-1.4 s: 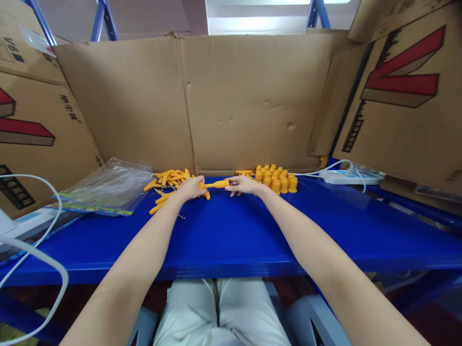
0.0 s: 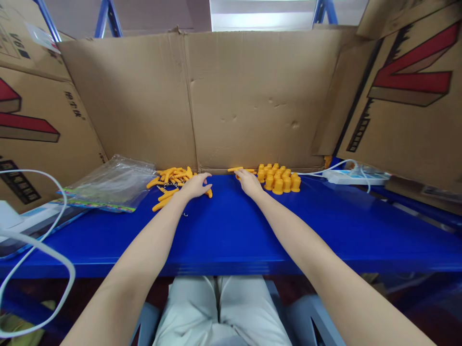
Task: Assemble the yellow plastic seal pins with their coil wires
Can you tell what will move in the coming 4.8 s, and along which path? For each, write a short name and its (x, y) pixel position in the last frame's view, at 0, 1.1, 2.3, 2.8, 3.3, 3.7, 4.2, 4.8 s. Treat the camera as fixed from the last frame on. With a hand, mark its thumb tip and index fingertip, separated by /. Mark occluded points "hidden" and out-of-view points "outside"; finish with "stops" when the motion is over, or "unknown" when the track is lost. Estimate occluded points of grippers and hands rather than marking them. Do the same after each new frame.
yellow T-handle pin with coil: (209, 192) (209, 192) (211, 185) (207, 173) (208, 170) (207, 170) (204, 171) (201, 170)
yellow bell-shaped cap: hidden hidden (237, 186) (232, 182) (224, 189) (222, 187) (227, 187) (226, 186)
left hand: (211, 185)/(211, 176) (210, 186)/(211, 182) (205, 190)/(206, 188) (209, 170)/(206, 172) (209, 169)/(208, 170) (209, 171)/(207, 170) (206, 171)/(205, 169) (204, 169)/(202, 165)
right hand: (241, 178)/(233, 172) (250, 175)/(246, 172) (234, 185)/(234, 180) (230, 190)/(231, 184) (227, 192)/(224, 188) (223, 193)/(221, 188) (230, 192)/(228, 187) (228, 193)/(226, 188)

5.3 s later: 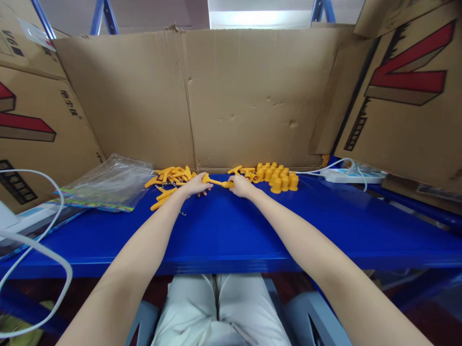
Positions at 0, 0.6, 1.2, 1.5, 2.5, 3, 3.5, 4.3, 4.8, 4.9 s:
yellow T-handle pin with coil: (209, 180) (208, 186) (207, 185) (207, 184) (206, 184) (206, 183) (206, 184) (208, 178) (229, 165) (226, 165)
yellow bell-shaped cap: (227, 185) (224, 185) (225, 184) (226, 183) (223, 183) (223, 182) (223, 182) (225, 177) (239, 170) (235, 171)
left hand: (213, 186)/(210, 174) (205, 190)/(208, 186) (205, 190)/(206, 186) (206, 189)/(207, 185) (208, 189)/(205, 184) (206, 189)/(204, 184) (207, 188)/(205, 184) (210, 186)/(208, 172) stops
right hand: (231, 189)/(227, 185) (225, 190)/(220, 183) (226, 179)/(231, 186) (228, 173)/(230, 187) (225, 185)/(227, 183) (227, 189)/(224, 176) (226, 188)/(224, 178) (229, 174)/(229, 172) (235, 173)/(233, 165) (234, 175)/(229, 168)

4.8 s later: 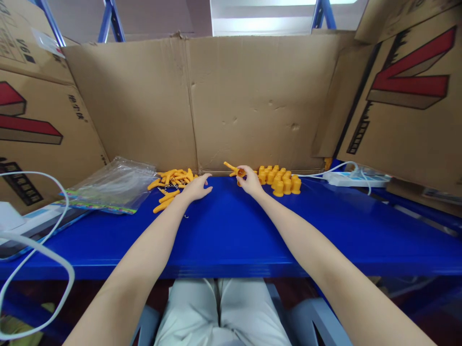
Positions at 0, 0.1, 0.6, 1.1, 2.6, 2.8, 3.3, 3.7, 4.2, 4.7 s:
yellow bell-shaped cap: (241, 173) (237, 174) (234, 179) (232, 177) (235, 182) (235, 182) hidden hidden hidden hidden
yellow bell-shaped cap: hidden hidden hidden hidden (262, 172) (246, 165) (228, 186) stops
left hand: (211, 188)/(212, 176) (211, 187)/(212, 177) (212, 187)/(212, 178) (212, 188)/(213, 179) (211, 188)/(212, 182) (211, 188)/(212, 183) (211, 188)/(212, 188) (210, 187)/(211, 188) (184, 198)/(185, 199) unknown
right hand: (238, 176)/(236, 168) (237, 178)/(231, 171) (234, 182)/(226, 181) (233, 180)/(228, 180) (269, 168)/(265, 167) (252, 162)/(248, 162) (227, 187)/(226, 181) (226, 189)/(226, 182) (225, 191)/(226, 186) (226, 193)/(227, 187)

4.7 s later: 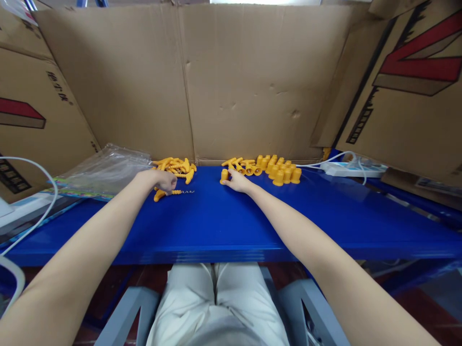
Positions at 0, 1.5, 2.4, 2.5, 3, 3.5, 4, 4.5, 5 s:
right hand: (223, 182)/(223, 177) (237, 177)/(229, 175) (232, 181)/(225, 171) (231, 181)/(226, 172) (226, 174)/(234, 182) (227, 178)/(233, 181) (227, 178)/(232, 180) (227, 179)/(231, 177) (229, 166)/(231, 181)

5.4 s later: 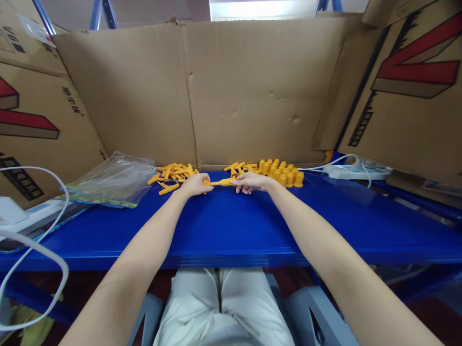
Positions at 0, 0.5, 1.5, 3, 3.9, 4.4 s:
right hand: (228, 183)/(234, 186) (228, 177)/(234, 185) (229, 181)/(234, 185) (229, 173)/(235, 185) stops

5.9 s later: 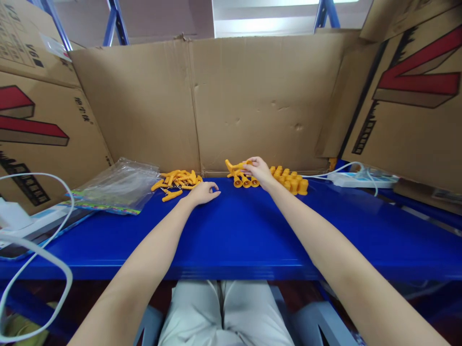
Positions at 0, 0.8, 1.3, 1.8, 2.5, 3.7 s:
yellow bell-shaped cap: (245, 165) (232, 182) stops
yellow bell-shaped cap: hidden (280, 183) (280, 183) (280, 183) (278, 180) (248, 189)
left hand: (220, 192)/(218, 192) (219, 193)/(217, 194) (218, 193)/(217, 194) (219, 193)/(217, 194) (218, 194)/(217, 194) (199, 188)/(197, 184)
right hand: (243, 166)/(247, 161) (233, 184)/(225, 181) (232, 184)/(225, 177) (246, 186)/(236, 176) (281, 183)/(279, 179) (241, 196)/(243, 189)

